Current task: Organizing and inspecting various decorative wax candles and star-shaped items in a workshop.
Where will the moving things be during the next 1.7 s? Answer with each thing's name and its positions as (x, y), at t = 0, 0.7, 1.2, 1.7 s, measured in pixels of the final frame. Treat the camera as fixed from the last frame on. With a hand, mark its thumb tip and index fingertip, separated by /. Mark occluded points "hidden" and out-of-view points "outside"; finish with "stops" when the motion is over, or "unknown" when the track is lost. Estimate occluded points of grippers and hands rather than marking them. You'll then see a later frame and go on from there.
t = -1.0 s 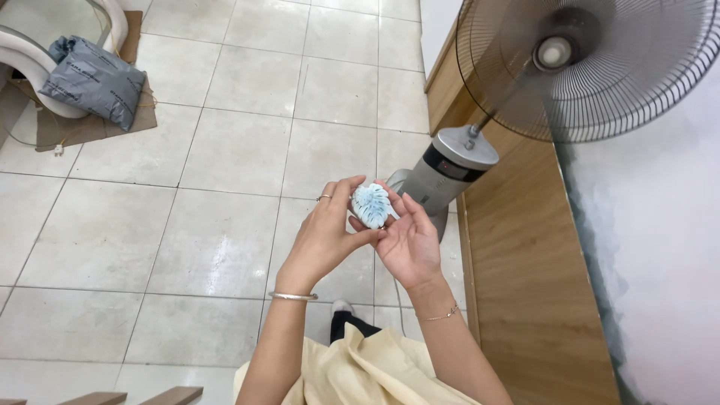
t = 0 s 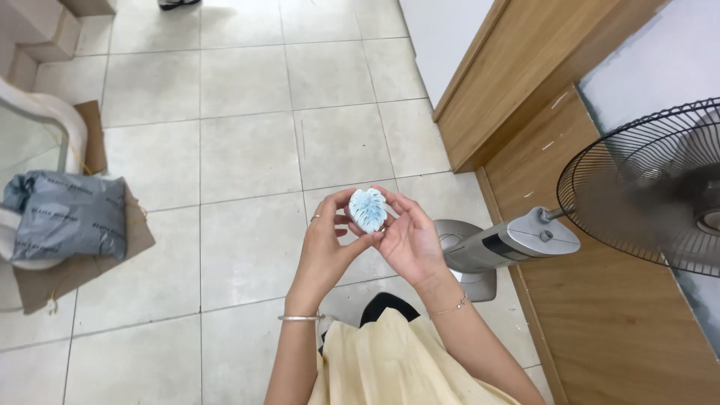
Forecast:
blue and white leaf-shaped wax candle: (367, 210) outside outside outside
left hand: (382, 238)/(356, 193) (384, 6)/outside outside outside
right hand: (403, 194)/(374, 189) outside outside outside

